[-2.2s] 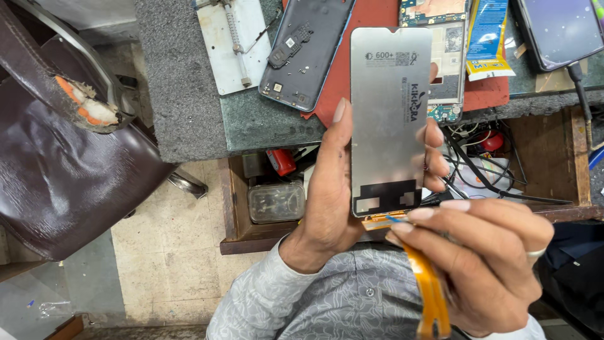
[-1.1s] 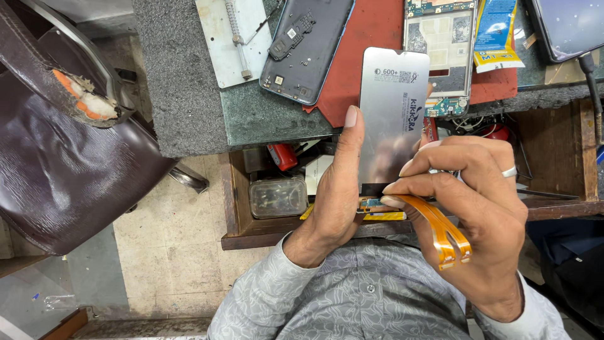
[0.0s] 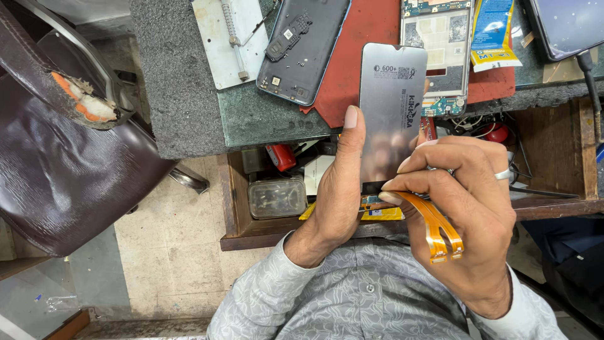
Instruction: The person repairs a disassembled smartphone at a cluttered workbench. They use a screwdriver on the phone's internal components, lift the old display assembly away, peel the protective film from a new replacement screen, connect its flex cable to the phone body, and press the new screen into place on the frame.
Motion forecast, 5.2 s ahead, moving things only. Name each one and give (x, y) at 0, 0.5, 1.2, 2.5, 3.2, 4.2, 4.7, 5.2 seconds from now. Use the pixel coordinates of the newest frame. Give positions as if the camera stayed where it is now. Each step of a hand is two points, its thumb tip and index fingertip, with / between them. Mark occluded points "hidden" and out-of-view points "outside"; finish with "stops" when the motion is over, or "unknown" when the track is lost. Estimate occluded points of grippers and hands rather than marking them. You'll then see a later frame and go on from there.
replacement phone screen with flex cable: (391, 119) (390, 116) (384, 112) (409, 99) (401, 102) (408, 121) (394, 105) (404, 112)
left hand: (344, 114)/(411, 117) (342, 116)/(405, 117) (328, 111)/(409, 93) (398, 183)/(363, 96) (393, 182)/(354, 96) (390, 191)/(336, 98) (395, 182)/(330, 88) (405, 186)/(344, 93)
right hand: (398, 191)/(396, 180) (394, 195)/(393, 180) (386, 184)/(502, 97) (433, 164)/(469, 137) (438, 162)/(499, 149) (546, 176)/(559, 183) (510, 210)/(527, 171) (421, 189)/(438, 154)

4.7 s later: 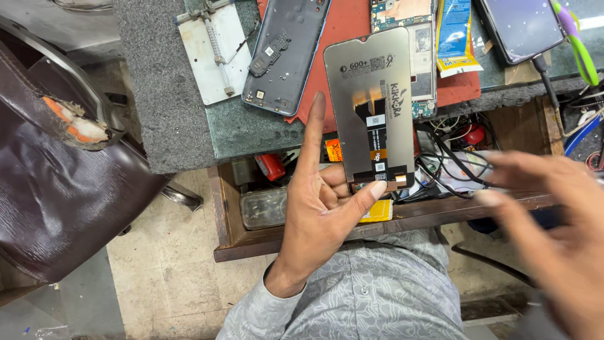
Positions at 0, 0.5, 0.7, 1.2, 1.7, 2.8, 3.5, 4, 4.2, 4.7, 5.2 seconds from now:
replacement phone screen with flex cable: (373, 111) (384, 118) (384, 119) (385, 117) (467, 144) (476, 84) (458, 106) (406, 125) (396, 137) (390, 133) (404, 115)
phone frame with circuit board: (418, 45) (418, 45) (418, 45) (418, 45) (418, 45) (408, 17) (391, 50) (358, 86) (372, 99) (359, 92) (379, 109)
left hand: (379, 185)/(312, 99) (389, 188)/(326, 103) (389, 187)/(327, 102) (387, 187)/(328, 99) (417, 199)/(395, 102) (417, 103)/(345, 23) (376, 146)/(362, 38) (360, 162)/(334, 55) (370, 164)/(341, 59) (367, 156)/(327, 52) (384, 168)/(347, 58)
right hand: (492, 205)/(503, 167) (406, 190)/(418, 156) (406, 190)/(417, 158) (439, 179)/(426, 151) (488, 202)/(440, 133) (441, 152)/(457, 87) (454, 174)/(447, 107) (406, 194)/(419, 136) (406, 196)/(416, 138) (409, 198)/(414, 139) (412, 181)/(418, 127)

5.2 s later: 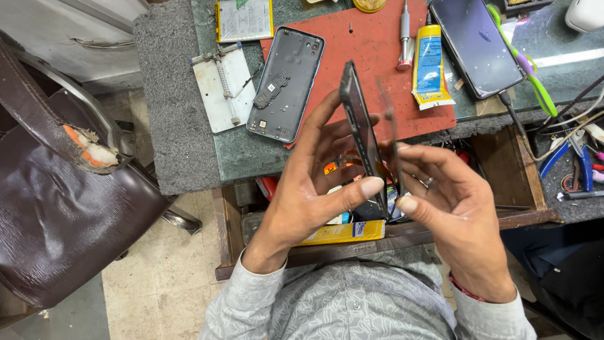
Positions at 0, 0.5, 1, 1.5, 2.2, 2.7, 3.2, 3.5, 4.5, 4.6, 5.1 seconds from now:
replacement phone screen with flex cable: (392, 142) (410, 131) (394, 132) (380, 134) (354, 138) (363, 138) (371, 138) (377, 139) (376, 159) (377, 159) (386, 162)
phone frame with circuit board: (363, 137) (376, 140) (376, 143) (369, 142) (349, 153) (388, 132) (387, 133) (369, 149) (361, 169) (364, 171) (369, 180)
left hand: (373, 189)/(339, 93) (390, 195)/(350, 98) (389, 191)/(348, 97) (386, 185)/(348, 104) (361, 158)/(336, 104) (380, 165)/(313, 90) (377, 169)/(309, 93) (381, 155)/(311, 96) (360, 160)/(322, 106) (363, 161)/(323, 108) (375, 172)/(327, 112)
right hand: (401, 201)/(405, 152) (401, 192)/(410, 145) (394, 195)/(402, 145) (390, 196)/(397, 148) (391, 194)/(396, 160) (428, 180)/(437, 158) (438, 176)/(433, 149) (431, 194)/(430, 160) (433, 188)/(441, 170) (424, 191)/(439, 171) (428, 185)/(444, 171)

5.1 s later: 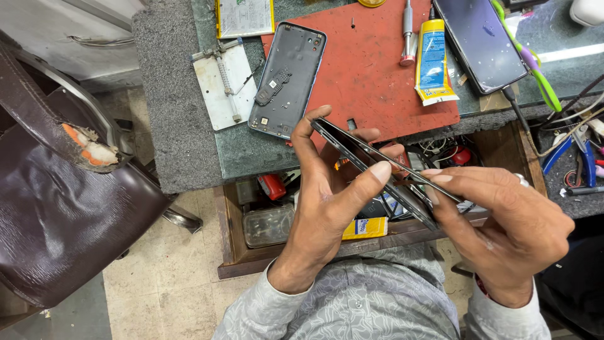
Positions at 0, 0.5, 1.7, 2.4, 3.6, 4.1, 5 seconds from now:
replacement phone screen with flex cable: (389, 159) (374, 155) (368, 164) (392, 134) hidden hidden hidden
phone frame with circuit board: (375, 177) (360, 166) (359, 177) (387, 142) (384, 158) (384, 177) (381, 175)
left hand: (378, 169)/(329, 108) (362, 158)/(314, 101) (356, 163)/(321, 95) (378, 134)/(327, 101) (345, 180)/(312, 135) (343, 204)/(310, 173) (342, 201)/(321, 177)
right hand: (431, 181)/(447, 167) (440, 185)/(442, 169) (437, 214)/(438, 200) (448, 169)/(470, 150) (453, 163)/(475, 129) (456, 174)/(482, 153) (456, 171)/(471, 148)

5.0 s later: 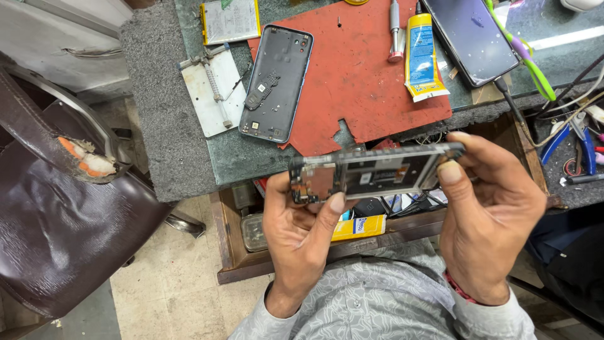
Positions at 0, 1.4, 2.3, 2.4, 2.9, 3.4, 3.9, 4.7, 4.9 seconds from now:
phone frame with circuit board: (376, 173) (359, 196) (379, 193) (379, 193) (374, 194) (386, 194) (391, 196) (369, 200) (364, 196)
left hand: (338, 201)/(316, 178) (364, 195)/(347, 158) (376, 210)/(358, 166) (376, 210)/(358, 164) (364, 203)/(354, 154) (376, 206)/(368, 156) (382, 221)/(368, 161) (367, 206)/(351, 152) (361, 194)/(356, 154)
right hand: (451, 166)/(465, 142) (402, 200)/(417, 153) (390, 196)/(414, 148) (390, 195)/(416, 147) (387, 189)/(407, 135) (387, 196)/(403, 144) (393, 200)/(406, 149) (387, 206)/(396, 137) (372, 231)/(401, 129)

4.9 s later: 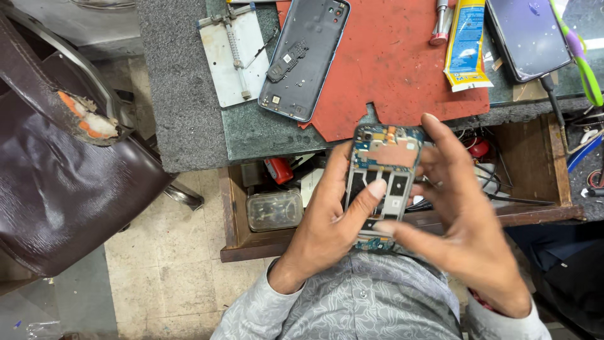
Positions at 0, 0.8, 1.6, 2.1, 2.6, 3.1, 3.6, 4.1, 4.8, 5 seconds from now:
phone frame with circuit board: (381, 187) (390, 194) (315, 184) (311, 191) (319, 173) (338, 157) (356, 167) (368, 183) (382, 187) (382, 188)
white and yellow phone battery: outside outside outside outside (316, 83) (370, 186) (362, 193) (367, 203) (376, 208) (375, 210)
left hand: (379, 185)/(377, 141) (385, 201)/(386, 163) (312, 178)/(315, 158) (307, 183)/(311, 163) (310, 165)/(316, 145) (327, 164)/(339, 141) (324, 179)/(349, 153) (370, 189)/(366, 162) (380, 202)/(371, 170) (382, 202)/(371, 168)
right hand: (385, 224)/(430, 119) (389, 191)/(423, 136) (420, 19)/(416, 1) outside unknown

